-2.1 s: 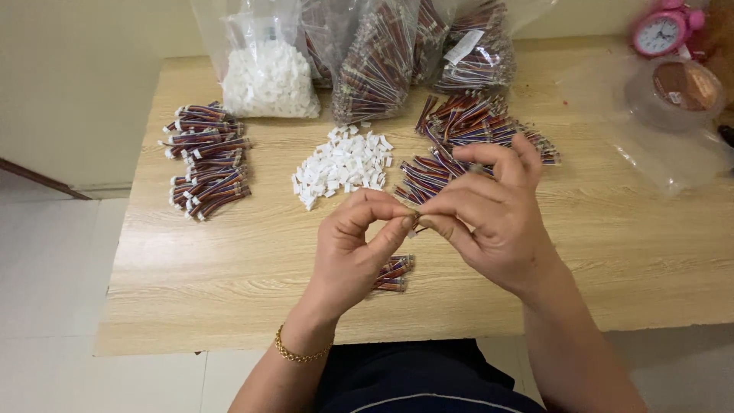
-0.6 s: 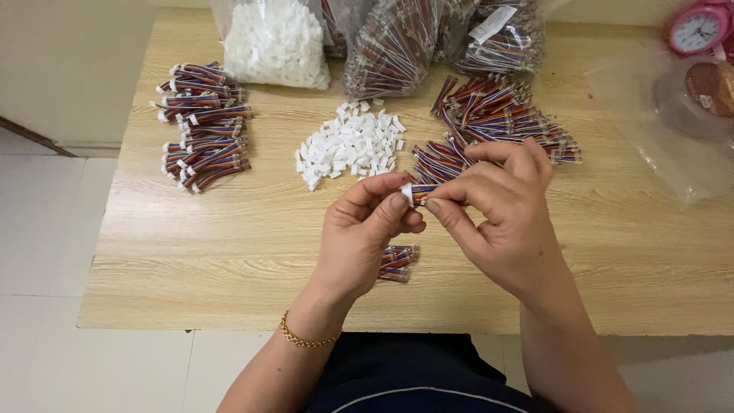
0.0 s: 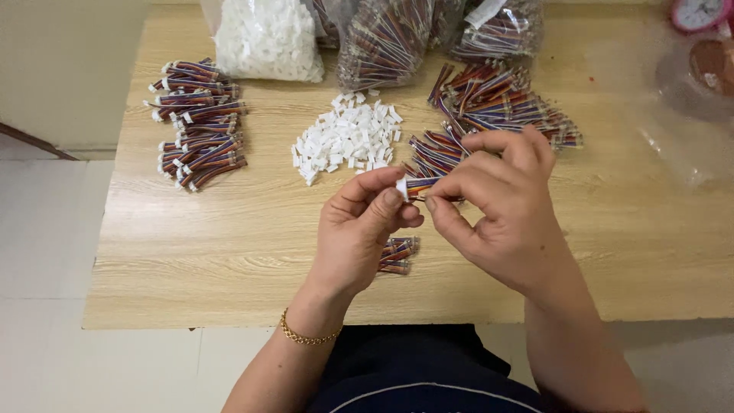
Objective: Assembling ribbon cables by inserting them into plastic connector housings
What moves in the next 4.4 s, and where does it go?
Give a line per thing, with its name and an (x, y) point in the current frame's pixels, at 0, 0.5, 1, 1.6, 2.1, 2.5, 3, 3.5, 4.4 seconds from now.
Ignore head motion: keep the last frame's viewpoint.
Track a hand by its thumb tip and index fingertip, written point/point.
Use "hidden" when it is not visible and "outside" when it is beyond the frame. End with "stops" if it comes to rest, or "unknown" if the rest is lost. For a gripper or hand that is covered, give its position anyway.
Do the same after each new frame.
multicolored ribbon cable with white connector: (429, 187) (429, 190) (427, 191) (428, 190) (425, 191) (421, 193) (416, 196) (417, 195) (427, 182)
left hand: (397, 196)/(399, 177) (393, 201)/(396, 180) (389, 202)/(392, 181) (397, 201)/(398, 180) (397, 204)/(397, 185) (394, 203)/(397, 183) (395, 207)/(395, 189) (395, 207)/(394, 190) (373, 191)/(373, 170)
right hand: (432, 197)/(438, 203) (426, 199)/(436, 209) (423, 195)/(438, 213) (424, 195)/(434, 210) (420, 201)/(428, 203) (419, 202)/(431, 210) (418, 200)/(426, 210) (418, 201)/(427, 212) (457, 184)/(459, 152)

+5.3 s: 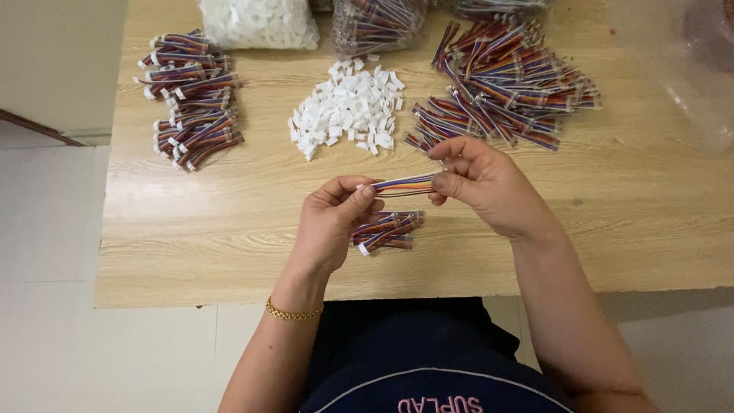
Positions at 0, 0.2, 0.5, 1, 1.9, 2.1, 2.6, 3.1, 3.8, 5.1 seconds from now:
multicolored ribbon cable with white connector: (405, 185) (400, 194) (391, 215) (205, 162) stops
small bunch of ribbon cables with connectors: (385, 231) (385, 231) (385, 231) (385, 231) (397, 228) (395, 224) (241, 201) (201, 158) (196, 178) (196, 178)
multicolored ribbon cable: hidden hidden hidden hidden hidden hidden (530, 105) (455, 149) (420, 186) (434, 204)
left hand: (372, 190)/(370, 184) (375, 203)/(366, 191) (370, 220)/(366, 208) (361, 208)/(357, 197) (404, 280)/(406, 204) (391, 247)/(394, 209) (240, 200)/(238, 185) (223, 188)/(203, 139) (414, 202)/(424, 203) (418, 208)/(421, 215)
right hand: (432, 180)/(433, 155) (428, 187)/(433, 160) (417, 220)/(418, 205) (447, 182)/(462, 169) (486, 150)/(481, 122) (485, 139)/(481, 121) (546, 127)/(541, 132) (486, 158)/(477, 145) (428, 180)/(426, 150) (447, 194)/(441, 188)

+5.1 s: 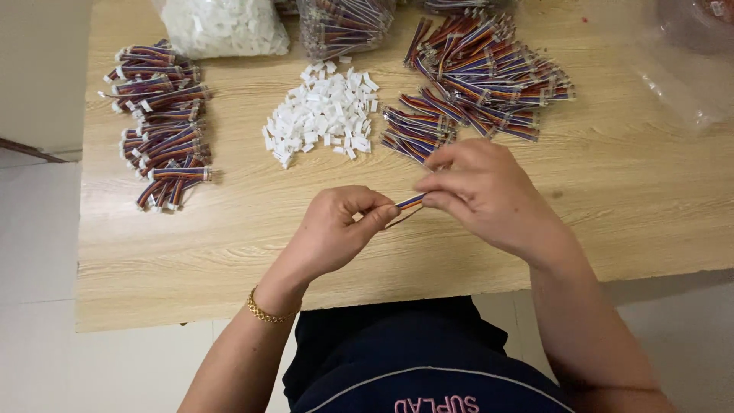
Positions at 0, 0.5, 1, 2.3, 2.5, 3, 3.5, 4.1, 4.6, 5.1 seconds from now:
multicolored ribbon cable: (409, 204) (396, 214) (387, 190) (391, 203) (391, 204) (388, 207) stops
left hand: (394, 209)/(397, 216) (380, 215)/(383, 217) (335, 163)/(334, 154) (376, 212)/(373, 183) (379, 214)/(374, 183) (359, 201)/(360, 179) (361, 204)/(372, 184) (364, 207)/(373, 186) stops
right hand: (421, 194)/(415, 188) (400, 205)/(408, 209) (389, 190)/(391, 195) (389, 200)/(391, 209) (389, 202)/(390, 211) (390, 207)/(393, 215) (392, 210)/(395, 221) stops

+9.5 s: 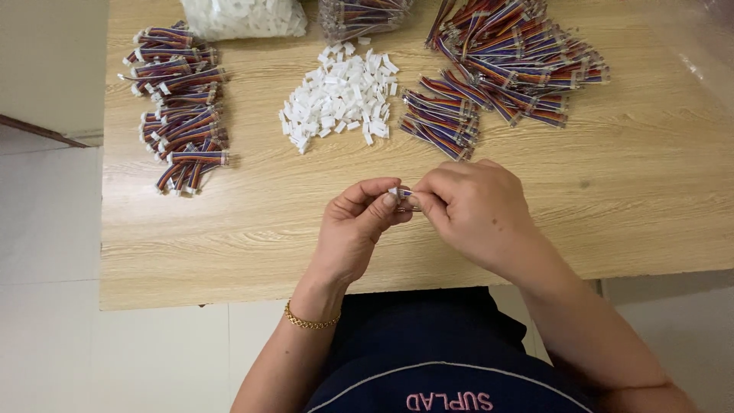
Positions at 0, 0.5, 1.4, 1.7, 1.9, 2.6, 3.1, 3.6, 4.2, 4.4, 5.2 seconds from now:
multicolored ribbon cable: (411, 196) (411, 197) (414, 197) (413, 191) (412, 185) (401, 192) (414, 225) (431, 232) (443, 222) (440, 216) (421, 195)
white plastic connector housing: (393, 193) (396, 191) (398, 189) (396, 187) (398, 181) (388, 183) (400, 216) (417, 219) (429, 215) (426, 209) (407, 190)
left hand: (393, 198)/(397, 181) (394, 196)/(399, 182) (398, 194)/(403, 183) (399, 192)/(405, 183) (401, 187)/(405, 177) (389, 189)/(395, 175) (402, 224)/(406, 207) (417, 228)/(422, 211) (431, 225)/(432, 208) (428, 214)/(428, 200) (409, 196)/(410, 183)
right hand: (416, 193)/(425, 201) (417, 196)/(427, 205) (417, 193)/(428, 202) (419, 187)/(426, 198) (417, 179)/(424, 190) (401, 196)/(402, 201) (422, 227)/(426, 236) (445, 240)/(441, 239) (453, 221)/(457, 225) (444, 217)/(450, 217) (422, 196)/(432, 195)

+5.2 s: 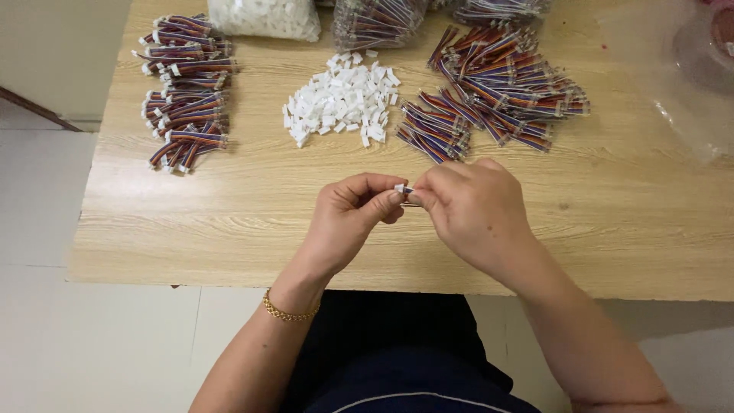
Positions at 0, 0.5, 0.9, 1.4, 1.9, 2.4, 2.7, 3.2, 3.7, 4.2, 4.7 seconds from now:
multicolored ribbon cable: (412, 194) (408, 198) (405, 200) (396, 194) (409, 171) (406, 173) (402, 175) (400, 182) (401, 185) (394, 185) (401, 188)
white plastic connector housing: (399, 188) (397, 194) (393, 197) (385, 190) (378, 158) (375, 159) (370, 162) (371, 170) (380, 176) (376, 179) (381, 191)
left hand: (400, 194)/(402, 183) (398, 199)/(400, 189) (393, 199)/(397, 192) (385, 195)/(387, 188) (385, 187)/(387, 178) (383, 177)/(386, 185) (375, 179)/(377, 183) (383, 184)/(385, 182) (380, 186)/(383, 188) (372, 184)/(378, 174) (376, 192)/(382, 182)
right hand: (413, 193)/(422, 194) (407, 195)/(421, 202) (409, 199)/(416, 208) (399, 188)/(405, 196) (410, 176)/(412, 184) (407, 178)/(408, 191) (403, 183)/(406, 192) (390, 183)/(388, 188) (393, 187)/(395, 197) (392, 202)/(399, 208) (401, 198)/(412, 211)

